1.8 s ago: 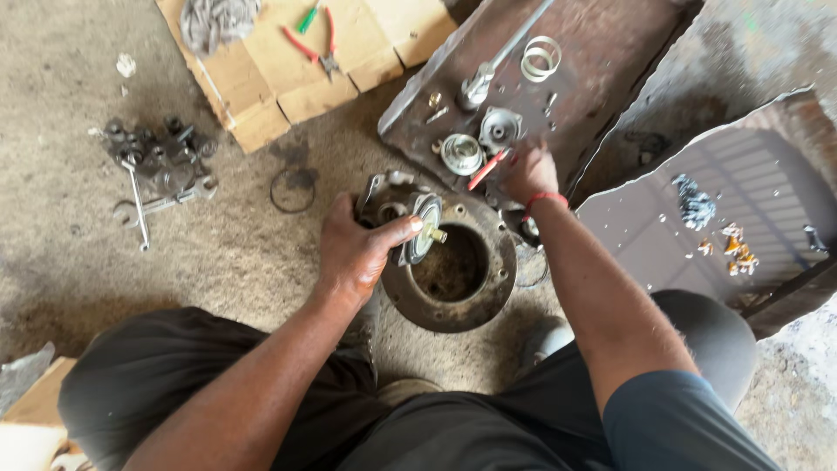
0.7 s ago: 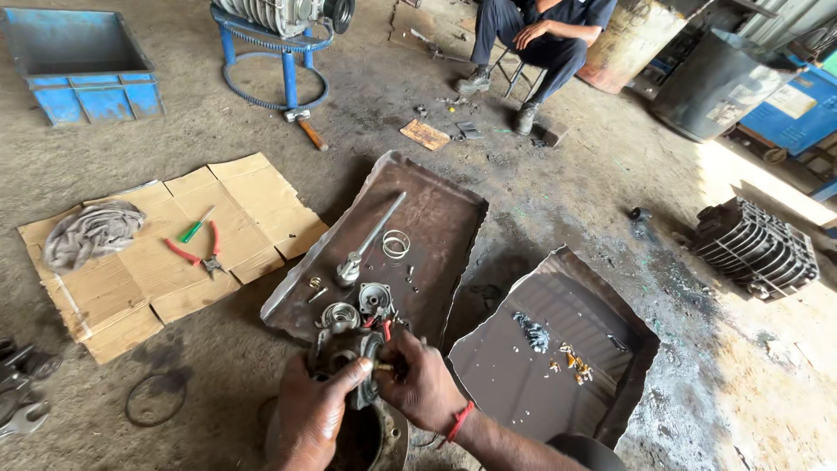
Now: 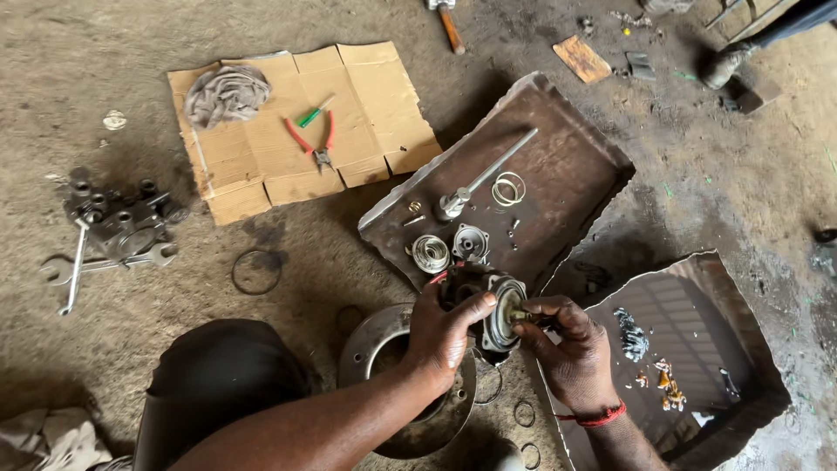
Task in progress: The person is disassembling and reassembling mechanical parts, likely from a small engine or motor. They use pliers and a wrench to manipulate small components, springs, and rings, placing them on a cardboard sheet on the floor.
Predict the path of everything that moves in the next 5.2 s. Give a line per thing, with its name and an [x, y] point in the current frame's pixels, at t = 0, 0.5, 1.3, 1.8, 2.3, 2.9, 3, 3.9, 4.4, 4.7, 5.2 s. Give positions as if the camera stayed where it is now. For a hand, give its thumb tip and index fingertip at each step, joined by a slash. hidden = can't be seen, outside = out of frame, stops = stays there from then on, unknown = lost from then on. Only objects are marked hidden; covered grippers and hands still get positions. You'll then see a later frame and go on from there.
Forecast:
valve body with round cream piston: [487, 311] [489, 285] [495, 282] [494, 282] [488, 282] [494, 283] [496, 289] [474, 330] [583, 323] [640, 327] [641, 314]
round flanged metal drum: [403, 379] [403, 379] [403, 379] [403, 379] [403, 379] [403, 379] [403, 379] [403, 379] [397, 338] [424, 368] [384, 320]
left hand: [489, 300]/[473, 281] [444, 271]/[442, 266] [466, 283]/[448, 264] [465, 286]/[445, 267] [461, 280]/[434, 259] [455, 272]/[442, 251] [456, 276]/[444, 253] [480, 263]/[462, 247] [373, 403]/[389, 374] [368, 353]/[377, 318] [348, 259]/[314, 249]
right hand: [518, 329]/[525, 308] [514, 319]/[514, 310] [507, 302]/[506, 295] [498, 298]/[501, 295] [501, 298]/[503, 294] [472, 318]/[503, 246] [472, 317]/[507, 243] [459, 341]/[483, 301] [534, 296]/[582, 264] [586, 251]/[621, 242] [621, 267]/[640, 250]

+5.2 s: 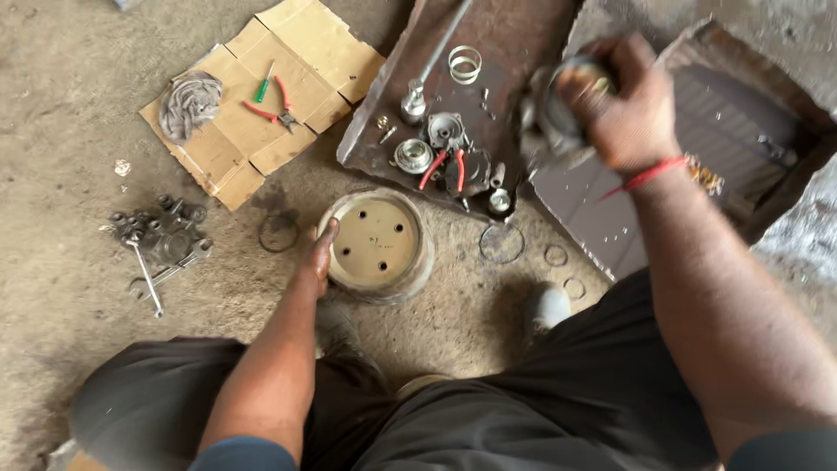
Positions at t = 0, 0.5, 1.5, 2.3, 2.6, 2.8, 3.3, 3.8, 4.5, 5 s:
valve body with round cream piston: [565, 107] [413, 243] stops
round flanged metal drum: [377, 245] [415, 260] stops
dark round metal valve cover: [468, 170] [468, 170] [468, 170] [468, 170] [468, 170] [468, 170] [468, 170] [468, 170] [499, 176] [513, 179]
left hand: [340, 214]/[315, 221] [376, 221]/[360, 241] [366, 53]/[349, 27] [322, 165]/[311, 149] [336, 167]/[322, 141] [336, 167]/[322, 142] [355, 52]/[386, 103] [394, 131]/[356, 126] [395, 213]/[361, 151] [396, 229]/[366, 170]
right hand: [564, 84]/[577, 57] [408, 254]/[415, 214] [544, 156]/[533, 102] [627, 176]/[627, 153] [618, 189]/[616, 166] [610, 182]/[609, 158] [672, 58]/[623, 103] [579, 174]/[563, 134] [508, 248]/[483, 191] [519, 205]/[532, 156]

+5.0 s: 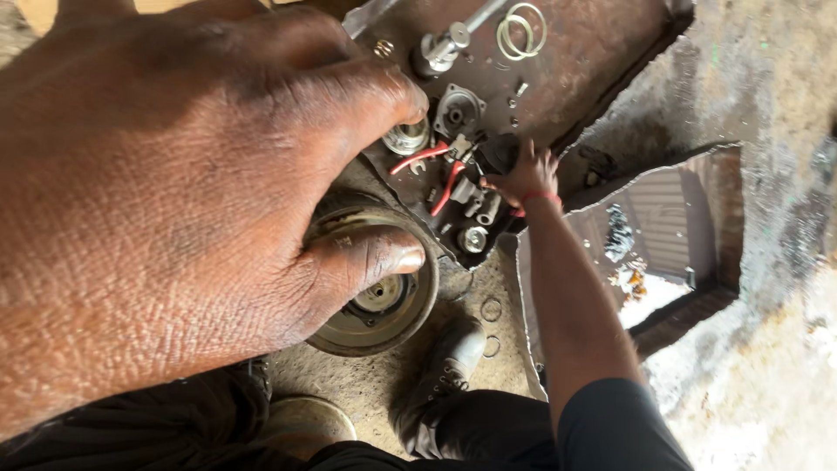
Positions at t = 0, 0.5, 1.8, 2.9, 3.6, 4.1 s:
large red-handled circlip pliers: [442, 164] [442, 164] hidden outside hidden hidden
small grey ported valve housing: [471, 196] hidden [550, 164] [520, 207] [545, 189] [561, 192]
small brass-coloured plunger: hidden hidden hidden [492, 257] [506, 225] [524, 233]
left hand: [382, 263]/[368, 108] [377, 217]/[360, 126] [570, 238]/[576, 163] [555, 140]/[551, 145] [555, 108]/[566, 141] [588, 108]/[589, 150]
right hand: [482, 179]/[525, 132] [455, 170]/[470, 153] outside [569, 259]/[697, 163] outside outside

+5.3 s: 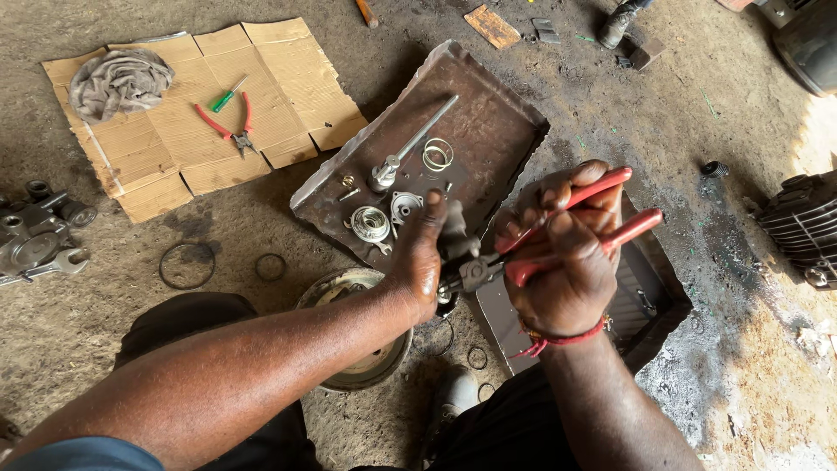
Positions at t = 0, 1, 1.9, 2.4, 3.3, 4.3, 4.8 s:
large red-handled circlip pliers: [536, 249] [550, 265] [625, 277] [605, 272] [667, 299] [660, 301] [711, 267]
small grey ported valve housing: [450, 242] [433, 206] [453, 237] [453, 235] [492, 244] [495, 293] [538, 275]
small brass-coloured plunger: [443, 288] hidden [483, 270] [487, 269] [521, 271] [520, 309] [572, 275]
left hand: [430, 198]/[458, 212] [456, 207]/[417, 184] [485, 231]/[467, 210] [487, 217]/[476, 216] [519, 215]/[511, 206] [528, 253]/[540, 264] [538, 363]/[519, 235]
right hand: [558, 225]/[581, 192] [519, 240]/[560, 223] [653, 286]/[711, 222] [634, 272]/[662, 241] [712, 309]/[758, 276] [721, 292]/[750, 257] [786, 244]/[803, 233]

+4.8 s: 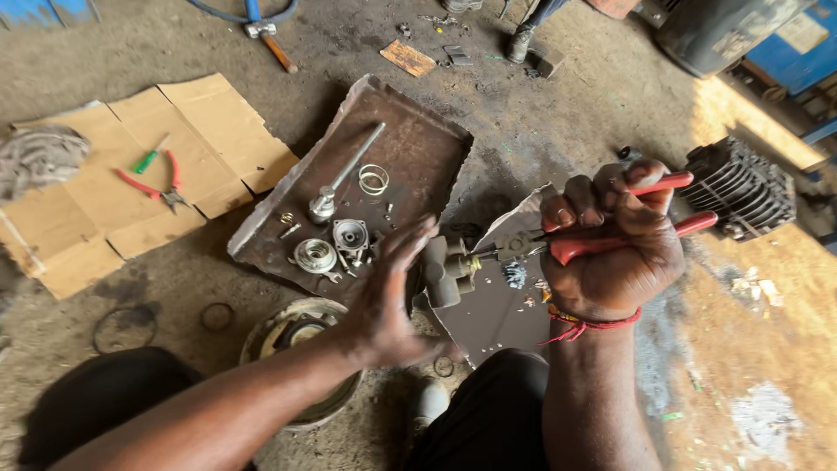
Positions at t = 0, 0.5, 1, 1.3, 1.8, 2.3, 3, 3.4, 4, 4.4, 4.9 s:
large red-handled circlip pliers: [582, 233] [575, 264] [570, 230] [561, 231] [556, 220] [566, 257] [539, 224] [551, 232] [562, 258] [578, 269] [675, 251]
small grey ported valve housing: [442, 270] [419, 326] [422, 273] [416, 305] [412, 275] [400, 322] [438, 280] [421, 299] [409, 300] [429, 358] [345, 267]
small brass-coloured plunger: [471, 263] [452, 286] [455, 263] [447, 267] [446, 259] [449, 291] [461, 268] [454, 282] [451, 304] [457, 318] [550, 252]
left hand: [461, 351]/[415, 236] [415, 298]/[464, 306] [456, 301]/[439, 245] [419, 297]/[446, 265] [440, 299]/[431, 249] [377, 254]/[444, 327] [437, 313]/[439, 253] [433, 300]/[428, 274] [428, 330]/[427, 293] [416, 341]/[429, 339] [364, 263]/[345, 254]
right hand: [628, 201]/[639, 190] [614, 244]/[626, 224] [620, 192]/[630, 179] [603, 197]/[616, 188] [611, 185]/[615, 171] [593, 225]/[607, 211] [536, 190]/[560, 174] [559, 197]/[573, 184] [599, 221]/[605, 206] [628, 237]/[630, 218] [738, 239]/[734, 233]

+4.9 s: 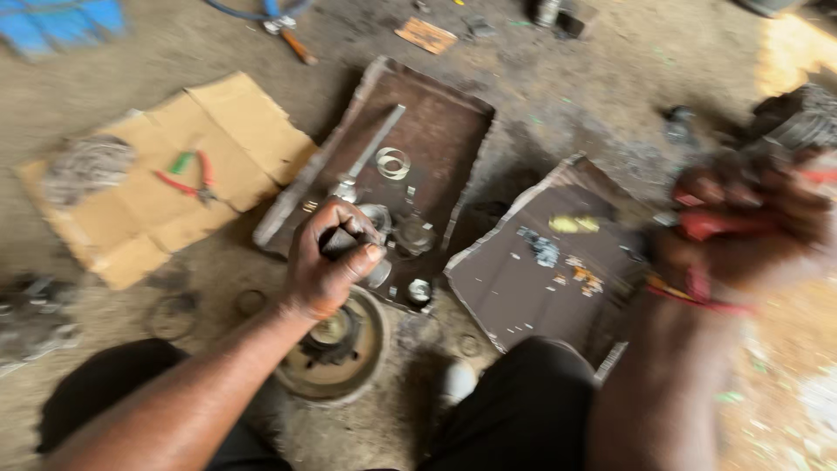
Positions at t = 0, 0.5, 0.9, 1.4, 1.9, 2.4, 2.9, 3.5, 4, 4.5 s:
large red-handled circlip pliers: [719, 216] [581, 212] [546, 193] [474, 219] [541, 215] [515, 229] [508, 231] [517, 235] [514, 242] [515, 260]
small grey ported valve housing: [353, 251] [431, 295] [407, 280] [402, 277] [402, 285] [417, 300] [418, 304] [416, 311] [422, 327] [420, 342]
small brass-coloured plunger: [573, 225] [474, 250] [429, 242] [422, 244] [423, 250] [431, 257] [429, 263] [435, 277] [443, 292] [453, 311]
left hand: [371, 246]/[352, 238] [458, 279]/[461, 266] [435, 257]/[433, 245] [430, 261]/[427, 243] [426, 264]/[427, 243] [438, 271]/[439, 253] [438, 275]/[438, 263] [445, 286]/[443, 278] [453, 309]/[449, 296] [457, 333]/[452, 304]
right hand: [798, 197]/[793, 190] [629, 184]/[634, 169] [586, 195]/[620, 101] [439, 259]/[441, 238] [565, 218]/[622, 103] [549, 230]/[581, 160] [532, 229]/[564, 161] [539, 210]/[564, 181] [528, 222]/[550, 176] [513, 237]/[527, 206]

